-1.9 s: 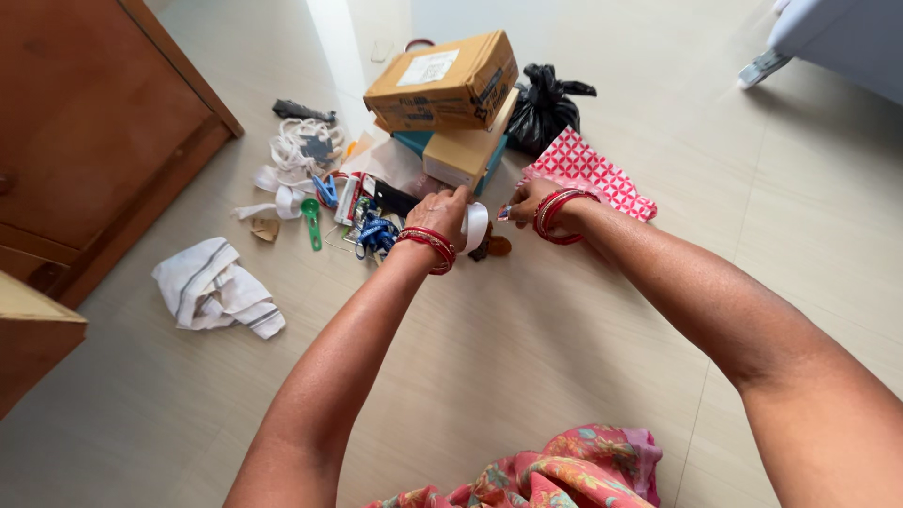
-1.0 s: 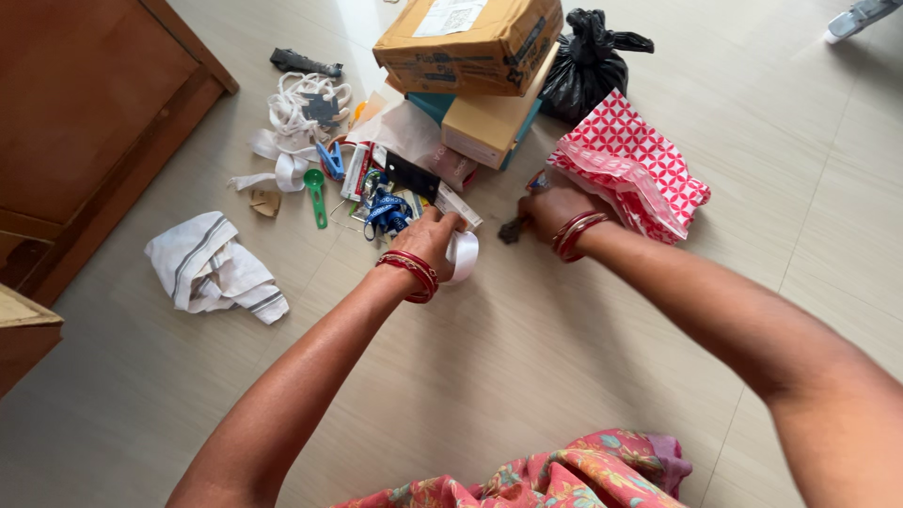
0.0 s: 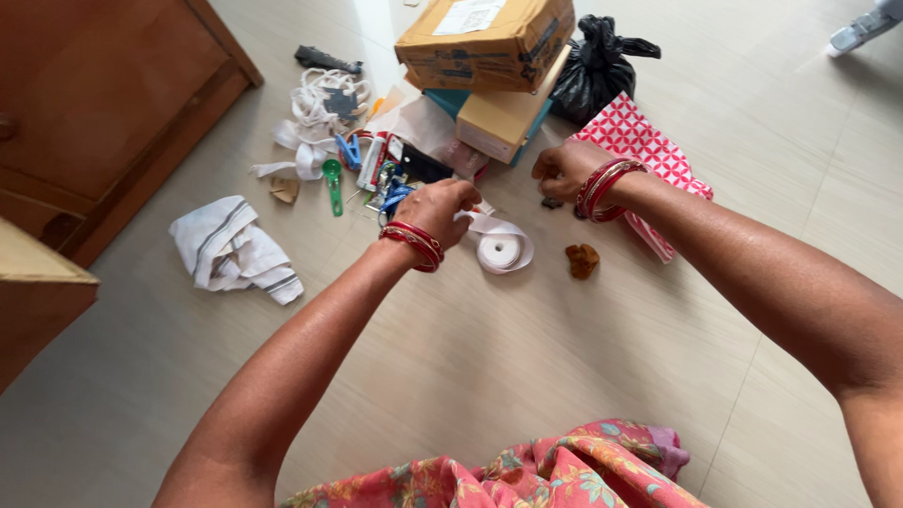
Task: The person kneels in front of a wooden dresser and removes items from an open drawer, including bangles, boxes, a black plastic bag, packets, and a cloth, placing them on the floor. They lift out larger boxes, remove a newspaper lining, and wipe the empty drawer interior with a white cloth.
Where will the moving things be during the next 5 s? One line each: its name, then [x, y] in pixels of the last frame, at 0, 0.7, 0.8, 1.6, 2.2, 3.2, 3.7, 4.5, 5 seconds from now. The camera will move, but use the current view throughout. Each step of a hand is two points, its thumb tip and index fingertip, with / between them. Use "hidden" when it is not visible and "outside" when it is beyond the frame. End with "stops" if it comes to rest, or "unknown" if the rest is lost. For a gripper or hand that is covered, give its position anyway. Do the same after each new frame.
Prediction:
white cloth with grey stripes: [233, 251] [250, 242] [243, 246] [299, 204] [270, 46] [3, 183] outside outside outside
folded newspaper sheet: hidden outside outside outside outside outside outside outside [1, 242]
left hand: [468, 218]/[475, 200] [259, 268]/[231, 218] [253, 276]/[206, 222] [241, 192]/[245, 176] [215, 118]/[136, 103] outside outside [7, 306]/[13, 286] [87, 236]/[96, 234]
right hand: [545, 187]/[541, 176] [417, 193]/[410, 188] [388, 196]/[383, 192] [311, 207]/[320, 171] [209, 33]/[284, 32] outside outside outside outside

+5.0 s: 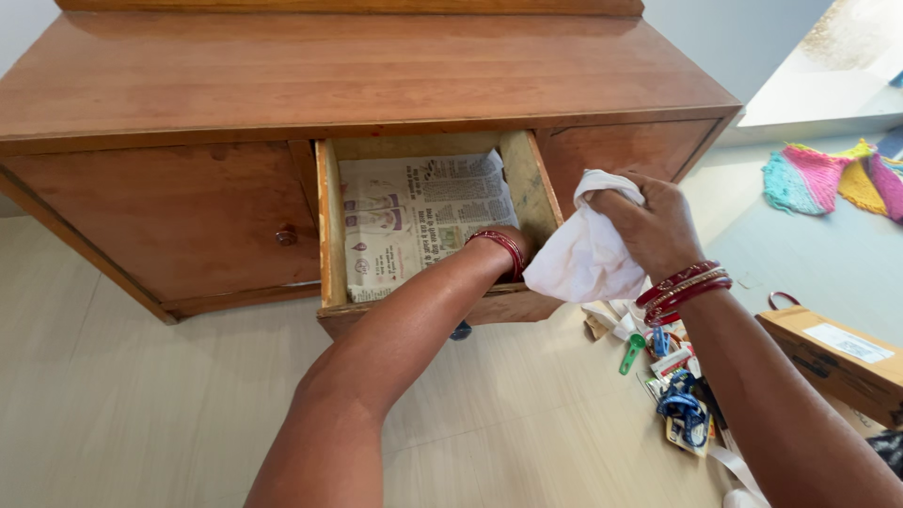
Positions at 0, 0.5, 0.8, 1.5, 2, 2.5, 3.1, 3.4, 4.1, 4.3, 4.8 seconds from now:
white cloth with grey stripes: [586, 248] [582, 262] [539, 282] [528, 266] [586, 302] [760, 380] [878, 456] [865, 421] [825, 391] [820, 383] [784, 334]
folded newspaper sheet: [423, 219] [416, 211] [426, 247] [434, 213] [500, 204] [650, 203] [774, 287] [713, 332] [593, 381] [557, 409] [557, 409]
left hand: [523, 266]/[517, 265] [498, 223]/[500, 214] [498, 197]/[495, 180] [400, 297]/[386, 269] [410, 274]/[408, 259] [585, 301]/[591, 278] [769, 277]/[756, 272] [717, 333]/[723, 328] [710, 490]/[690, 448] [730, 425]/[715, 382] [770, 289]/[756, 284]
right hand: [594, 196]/[588, 194] [577, 218]/[578, 184] [499, 246]/[513, 193] [501, 219]/[519, 203] [577, 257]/[600, 246] [773, 337]/[805, 326] [888, 405]/outside [878, 372]/[892, 345] [867, 343]/[849, 330] [868, 334]/[844, 330] [846, 296]/[802, 292]

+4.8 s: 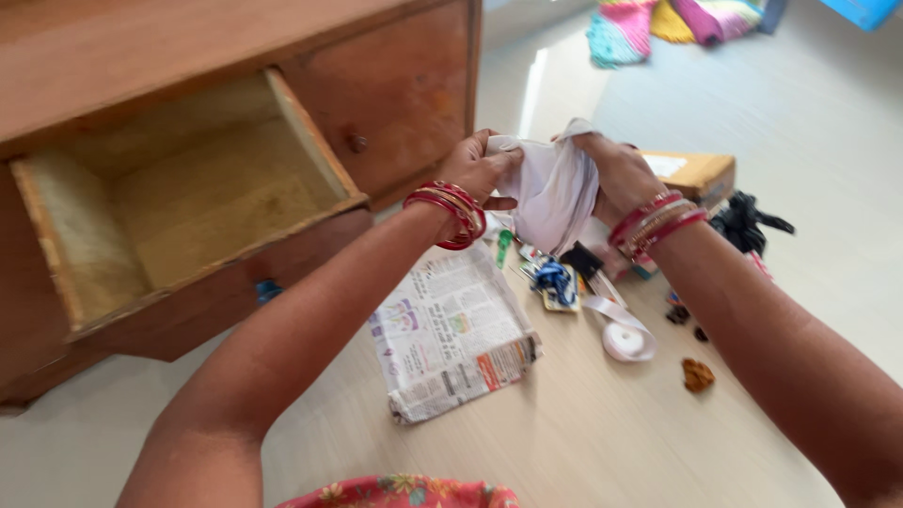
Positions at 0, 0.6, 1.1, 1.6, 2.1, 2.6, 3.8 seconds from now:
white cloth with grey stripes: [550, 186] [391, 153] [240, 181] [226, 127] [189, 152] [209, 169] [292, 222]
left hand: [521, 151]/[518, 151] [256, 113]/[256, 112] [68, 117]/[36, 89] [97, 115]/[95, 115] [128, 137]/[78, 101] [95, 162]/[84, 105] [89, 163]/[85, 104]
right hand: [576, 132]/[552, 142] [398, 149]/[406, 120] [245, 172]/[256, 159] [233, 91]/[236, 97] [135, 203]/[142, 187] [225, 180]/[198, 169] [311, 234]/[308, 213]

